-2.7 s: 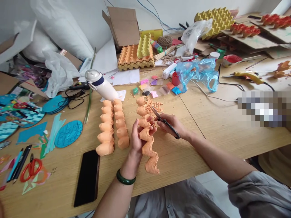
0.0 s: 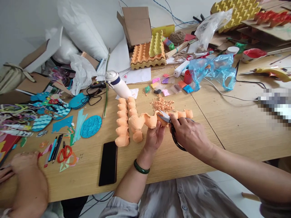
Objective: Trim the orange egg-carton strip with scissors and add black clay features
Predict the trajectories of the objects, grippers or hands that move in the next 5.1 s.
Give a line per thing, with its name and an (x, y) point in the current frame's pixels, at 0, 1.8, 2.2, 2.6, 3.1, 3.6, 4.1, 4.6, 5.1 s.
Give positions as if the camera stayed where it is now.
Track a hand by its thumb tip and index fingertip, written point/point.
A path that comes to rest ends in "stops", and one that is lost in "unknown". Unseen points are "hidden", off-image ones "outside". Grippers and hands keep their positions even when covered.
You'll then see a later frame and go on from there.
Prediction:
orange egg-carton strip: (159, 120) (168, 121) (164, 124) (161, 129) (160, 132) (162, 132) stops
black-handled scissors: (172, 126) (191, 115) (183, 121) (188, 119) (187, 124) (188, 126) (187, 127) (187, 128) (187, 129)
left hand: (161, 120)/(159, 113) (159, 117)/(161, 112) (158, 117)/(157, 110) (152, 114)/(155, 111) (155, 116)/(158, 117) (159, 117)/(160, 115) stops
right hand: (174, 125)/(172, 115) (170, 115)/(178, 124) (165, 116)/(169, 124) (171, 123)/(185, 125) (170, 124)/(178, 129) (172, 129)/(189, 133) (172, 130)/(187, 133) (171, 129)/(187, 134) (170, 130)/(186, 135)

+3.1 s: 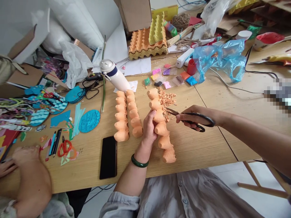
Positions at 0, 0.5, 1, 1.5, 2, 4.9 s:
orange egg-carton strip: (161, 127) (163, 127) (163, 127) (164, 127) (164, 126) (157, 132)
black-handled scissors: (190, 118) (192, 121) (191, 121) (190, 123) (190, 124) (187, 119)
left hand: (155, 110)/(158, 111) (160, 111)/(161, 109) (161, 111)/(161, 110) (161, 112)/(163, 110) (161, 111)/(162, 109) (161, 114)/(164, 113)
right hand: (172, 118)/(180, 124) (174, 124)/(192, 128) (174, 125)/(189, 128) (172, 124)/(189, 130) (172, 125)/(189, 131) (182, 120)/(184, 119)

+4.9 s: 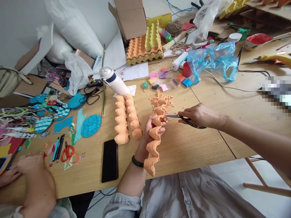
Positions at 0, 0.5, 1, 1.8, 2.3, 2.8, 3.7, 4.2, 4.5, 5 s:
orange egg-carton strip: (156, 133) (157, 131) (159, 129) (162, 126) (159, 128) (158, 128) (158, 129) (158, 130) (157, 133) (156, 134)
black-handled scissors: (184, 119) (189, 122) (183, 124) (175, 121) (182, 117) (181, 125) (176, 129) (179, 121) (171, 122) (167, 119)
left hand: (158, 116)/(161, 115) (153, 113)/(157, 116) unknown
right hand: (179, 120)/(181, 119) (175, 119)/(178, 127) (168, 109)/(170, 128) (158, 113)/(170, 124) (166, 106)/(170, 120) (165, 125)/(178, 130) (162, 123)/(168, 132) (168, 111)/(169, 121) (167, 121)/(167, 119) (166, 118)/(165, 111)

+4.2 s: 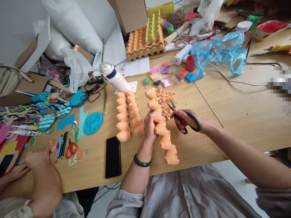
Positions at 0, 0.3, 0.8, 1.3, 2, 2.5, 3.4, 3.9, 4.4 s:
orange egg-carton strip: (161, 127) (160, 131) (159, 132) (159, 132) (163, 133) (163, 128) (163, 126) (163, 126) (166, 126)
black-handled scissors: (183, 117) (174, 119) (170, 116) (171, 117) (172, 115) (180, 118) (179, 117) (173, 121) (171, 121)
left hand: (156, 109)/(158, 108) (154, 110)/(162, 111) (155, 110)/(160, 111) (160, 110)/(162, 112) (165, 113)/(166, 111) (155, 110)/(157, 107) (160, 110)/(147, 101) (157, 110)/(149, 104) (159, 113)/(148, 106)
right hand: (171, 108)/(172, 118) (170, 118)/(170, 116) (169, 115)/(167, 108) (172, 116)/(169, 111) (172, 117)/(170, 112) (166, 114)/(175, 122) (165, 117)/(176, 122) (159, 120)/(169, 120) (161, 119)/(172, 122)

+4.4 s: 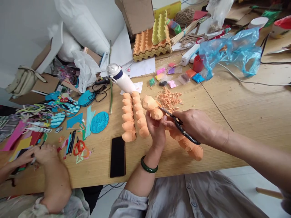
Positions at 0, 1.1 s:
black-handled scissors: (177, 124) (192, 118)
left hand: (166, 114)/(154, 108) (164, 113)/(163, 106)
right hand: (166, 121)/(178, 124) (174, 115)/(185, 123)

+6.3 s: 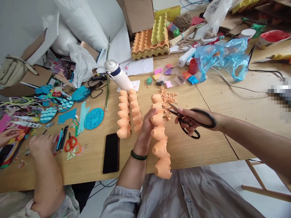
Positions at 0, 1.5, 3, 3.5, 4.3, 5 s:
orange egg-carton strip: hidden (166, 129) (162, 137) (163, 132) (168, 129) (174, 131)
black-handled scissors: (191, 119) (181, 107) (171, 108) (183, 109) (209, 107) (226, 109)
right hand: (174, 108)/(176, 122) (163, 98)/(173, 110) (169, 107)/(170, 106) (169, 98)/(172, 110) (195, 78)/(181, 108) (211, 89)/(197, 112)

